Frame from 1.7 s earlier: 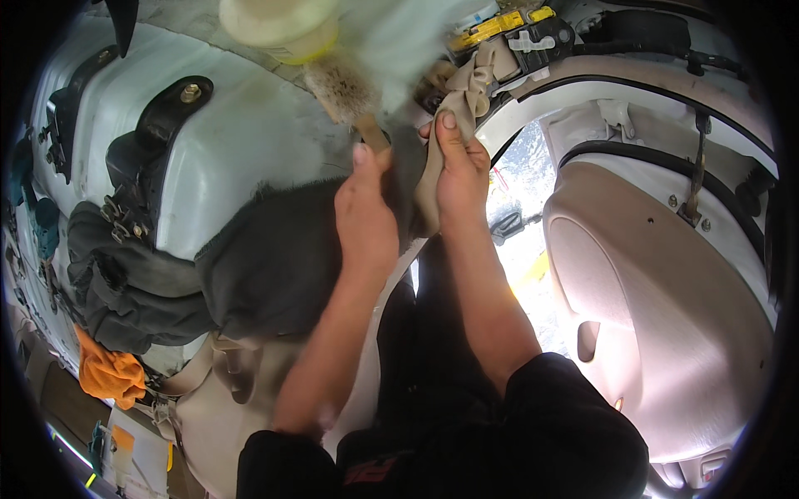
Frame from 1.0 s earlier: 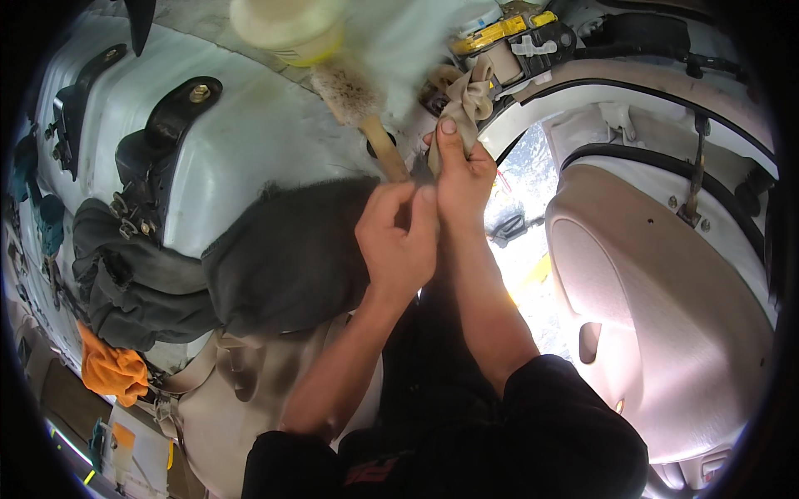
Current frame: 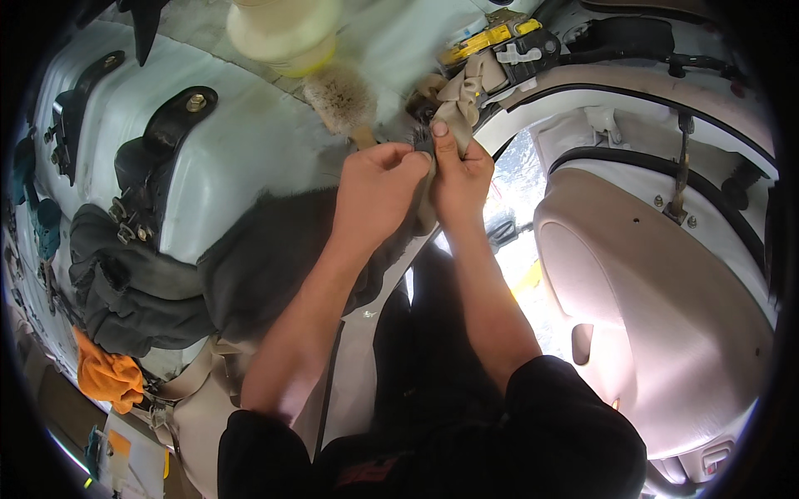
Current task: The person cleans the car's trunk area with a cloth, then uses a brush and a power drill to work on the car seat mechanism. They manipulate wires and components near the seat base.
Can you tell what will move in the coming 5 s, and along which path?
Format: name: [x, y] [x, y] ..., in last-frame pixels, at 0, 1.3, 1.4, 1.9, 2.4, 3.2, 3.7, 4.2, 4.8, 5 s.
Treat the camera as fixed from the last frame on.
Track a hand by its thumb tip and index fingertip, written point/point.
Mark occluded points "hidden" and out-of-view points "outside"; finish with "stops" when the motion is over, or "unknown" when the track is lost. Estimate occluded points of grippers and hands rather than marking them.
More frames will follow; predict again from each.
left hand: [420, 158]/[420, 168] [411, 201]/[408, 206] [402, 179]/[402, 192] [425, 185]/[416, 186] [411, 184]/[406, 184] [425, 179]/[421, 181] [427, 171]/[419, 175] [426, 176]/[419, 178] [412, 204]/[406, 198] [427, 185]/[421, 182]

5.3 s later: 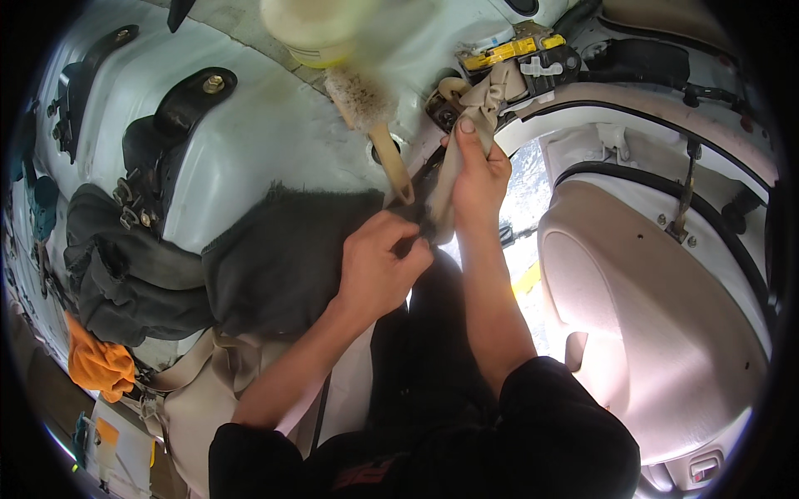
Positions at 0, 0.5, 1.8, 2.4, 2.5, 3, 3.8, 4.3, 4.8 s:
dark grey cloth: [257, 262] [244, 263] [244, 263] [244, 263] [244, 263] [244, 263] [204, 245] [145, 325] [44, 240]
beige seat belt strap: [467, 122] [457, 161] [457, 161] [448, 161] [446, 160] [450, 153] stops
left hand: [417, 241]/[412, 232] [320, 167]/[303, 136] [428, 193]/[435, 196] [402, 156]/[416, 172] [369, 153]/[396, 159] unknown
right hand: [467, 120]/[451, 136] [479, 130]/[453, 143] [466, 133]/[443, 142] [454, 135]/[433, 141] [452, 139]/[433, 144] [463, 235]/[457, 222] [510, 332]/[506, 321] [515, 330]/[514, 313] [514, 337]/[517, 307]

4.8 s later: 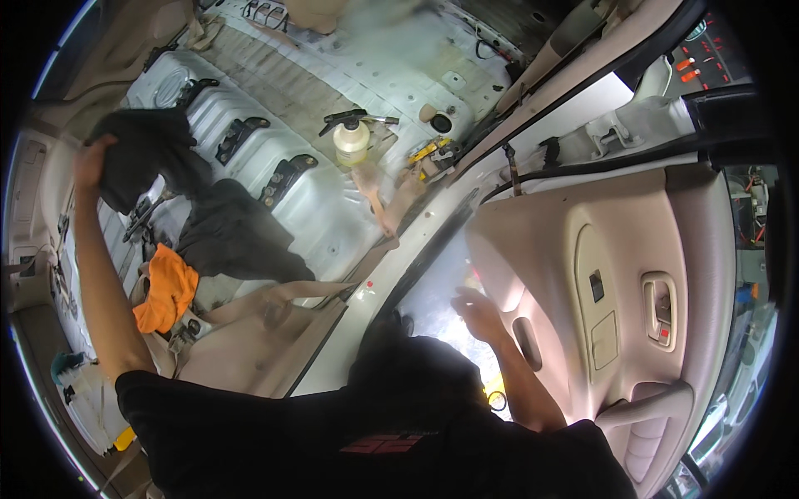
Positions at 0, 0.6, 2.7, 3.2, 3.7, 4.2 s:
dark grey cloth: [187, 187] [217, 205] stops
beige seat belt strap: [404, 197] [404, 197] [425, 182] [432, 169] [426, 180] [427, 176]
seat belt retractor with yellow cover: [433, 158] [433, 158] [433, 158] [433, 158] [445, 167] [455, 164]
left hand: [109, 144]/[110, 140] [314, 176]/[299, 149] [427, 161]/[431, 154] [436, 167]/[424, 162] [427, 179]/[419, 172] [429, 179]/[425, 168]
right hand: [455, 302]/[459, 291] [657, 140]/[672, 94] unknown

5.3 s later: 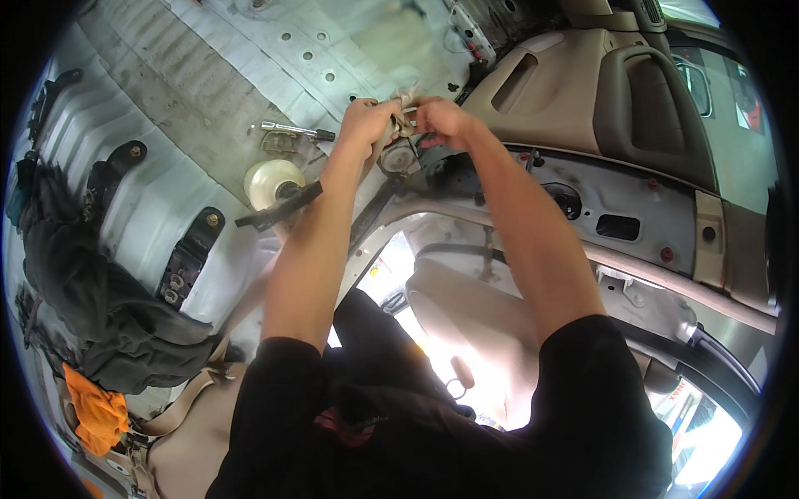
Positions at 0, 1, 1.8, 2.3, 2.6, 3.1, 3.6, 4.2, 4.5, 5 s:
beige seat belt strap: [395, 117] [396, 152] [358, 105] [356, 111] [336, 120] [358, 126] [401, 103] [404, 101] [382, 101] [399, 101]
seat belt retractor with yellow cover: [402, 147] [411, 123] [396, 136] [414, 141] [408, 137] [410, 138] [425, 143] [420, 150] [402, 150] [416, 146]
left hand: [399, 109]/[394, 115] [417, 95]/[408, 104] [362, 142]/[339, 116] [370, 134]/[349, 112] [391, 139]/[396, 144] [397, 134]/[399, 120] [410, 131]/[412, 128] [411, 133]/[428, 114] [394, 124]/[405, 111] [398, 117]/[405, 113]
right hand: [412, 119]/[401, 110] [397, 141]/[427, 101] [407, 133]/[400, 85] [428, 132]/[412, 107] [418, 130]/[406, 113] [403, 120]/[436, 99] [439, 94]/[482, 76] [434, 132]/[432, 109] [415, 130]/[419, 118] [448, 117]/[447, 110]

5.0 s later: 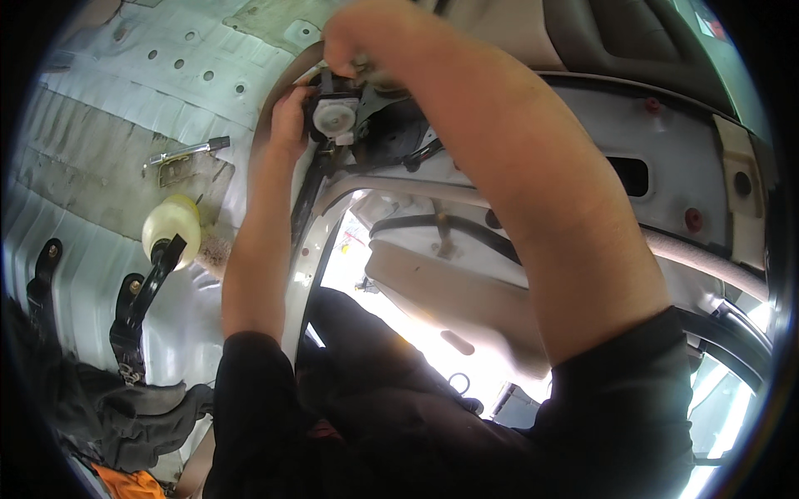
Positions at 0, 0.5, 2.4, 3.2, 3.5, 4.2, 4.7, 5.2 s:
beige seat belt strap: [293, 72] [304, 100] [314, 97] [339, 79] [361, 85] [379, 83] [417, 85] [396, 88]
seat belt retractor with yellow cover: [335, 115] [355, 115] [349, 119] [355, 110] [365, 110] [378, 113] [373, 109] [381, 118]
left hand: [305, 88]/[314, 82] [328, 174]/[332, 157] [323, 105]/[336, 102] [334, 96]/[345, 99] [350, 98]/[344, 107] [368, 99]/[357, 106] [358, 103]/[350, 108] [381, 117]/[354, 114]
right hand: [356, 71]/[357, 63] [392, 66]/[381, 51] [348, 82]/[375, 68] [364, 82]/[381, 83] [406, 61]/[426, 70] [444, 78]/[463, 84] [530, 24]/[532, 38] [501, 51]/[546, 51]

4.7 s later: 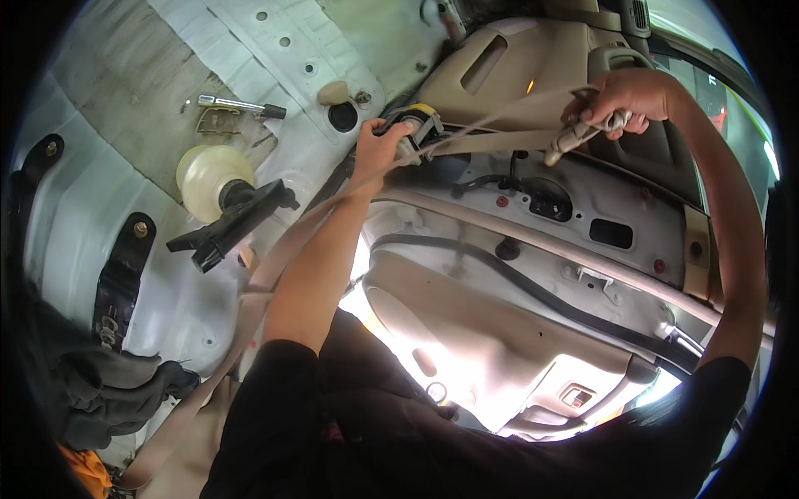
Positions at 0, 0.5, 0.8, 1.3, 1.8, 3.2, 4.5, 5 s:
beige seat belt strap: [481, 127] [463, 124] [459, 107] [457, 121] [442, 104] [301, 135] [311, 154] [316, 112]
seat belt retractor with yellow cover: [415, 131] [417, 141] [429, 144] [416, 137] [418, 138] [365, 122] [394, 127] [397, 122]
left hand: [408, 122]/[390, 123] [420, 140]/[392, 129] [433, 150]/[400, 133] [420, 139]/[391, 134] [414, 134]/[389, 127] [361, 103]/[357, 122] [418, 150]/[371, 131] [417, 137]/[389, 101]
right hand: [584, 115]/[576, 122] [557, 127]/[582, 134] [532, 110]/[565, 112] [525, 127]/[544, 117] [514, 123]/[532, 112] [453, 51]/[450, 26] [461, 49]/[461, 37] [423, 7]/[432, 5]

